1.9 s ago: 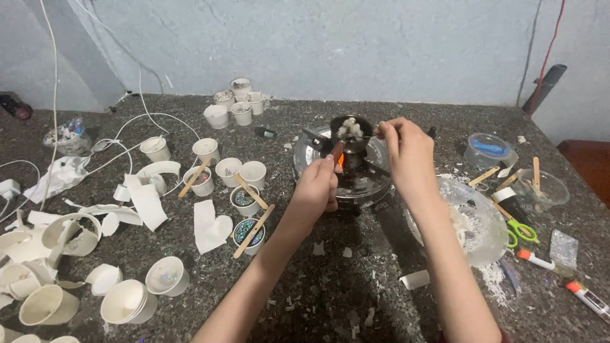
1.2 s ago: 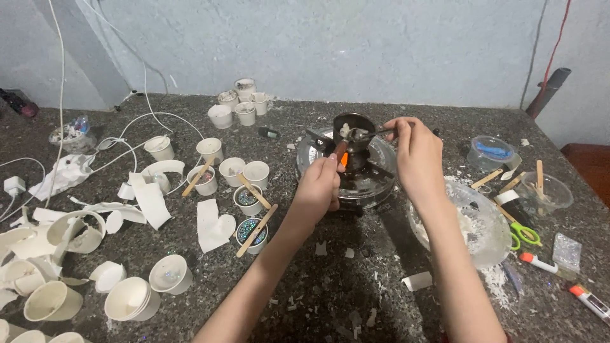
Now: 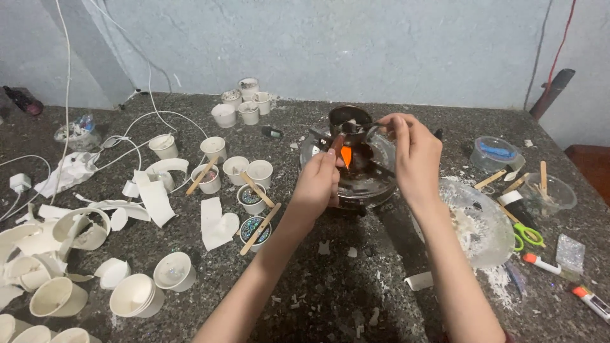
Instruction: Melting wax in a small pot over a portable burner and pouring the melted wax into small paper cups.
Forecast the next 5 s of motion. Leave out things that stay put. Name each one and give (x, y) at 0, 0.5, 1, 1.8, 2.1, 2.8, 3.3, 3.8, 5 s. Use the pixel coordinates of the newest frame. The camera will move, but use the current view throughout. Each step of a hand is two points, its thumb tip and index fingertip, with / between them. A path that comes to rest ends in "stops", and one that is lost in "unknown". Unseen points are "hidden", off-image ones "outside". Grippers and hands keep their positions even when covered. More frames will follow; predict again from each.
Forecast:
small black pot with wooden handle: (349, 127) (350, 128) (355, 130) stops
metal spoon: (372, 125) (374, 124) (383, 122) (383, 125) (382, 127) (374, 131) (377, 133) (372, 139) (370, 137)
left hand: (328, 150)/(343, 167) (329, 151)/(345, 167) (334, 154)/(349, 171) (332, 156)/(347, 171) (331, 156)/(345, 171) (332, 155)/(345, 171) (333, 156)/(347, 171) (339, 159)/(349, 175) (336, 156)/(348, 171)
right hand: (401, 115)/(381, 121) (408, 116)/(389, 121) (418, 115)/(399, 119) (415, 116)/(393, 122) (411, 118)/(392, 122) (395, 123)/(381, 124) (395, 122)/(382, 127) (396, 128)/(377, 133) (395, 122)/(375, 134)

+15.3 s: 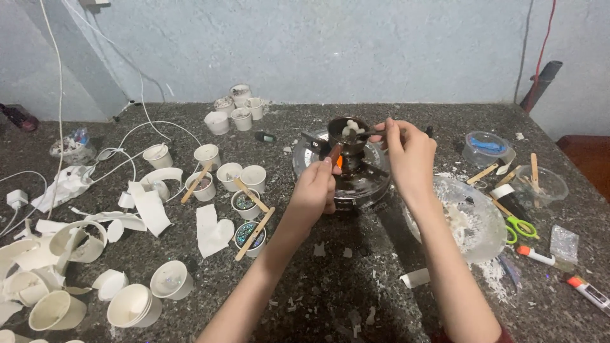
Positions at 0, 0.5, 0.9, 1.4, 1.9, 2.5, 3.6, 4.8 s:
metal spoon: (369, 133) (374, 129) (364, 134) (365, 137) (362, 132) (357, 139) (368, 131) (373, 130)
right hand: (392, 119)/(376, 130) (399, 115)/(381, 125) (379, 121)/(364, 134) (386, 118)/(370, 135) (385, 116)/(366, 129) (373, 123)/(357, 136) (396, 116)/(378, 127) (392, 116)/(377, 125)

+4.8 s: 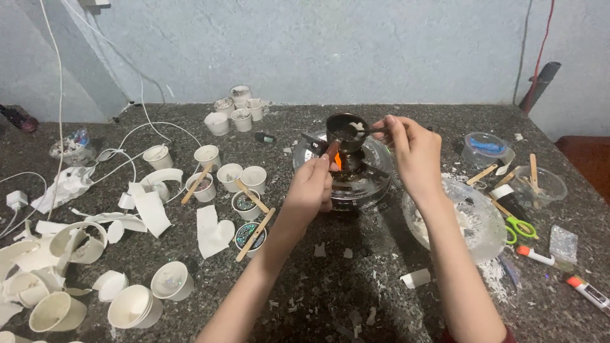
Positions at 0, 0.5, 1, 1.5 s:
metal spoon: (373, 131) (371, 134) (360, 138) (365, 137)
right hand: (392, 116)/(376, 125) (393, 115)/(376, 130) (374, 123)/(362, 131) (383, 118)/(369, 134)

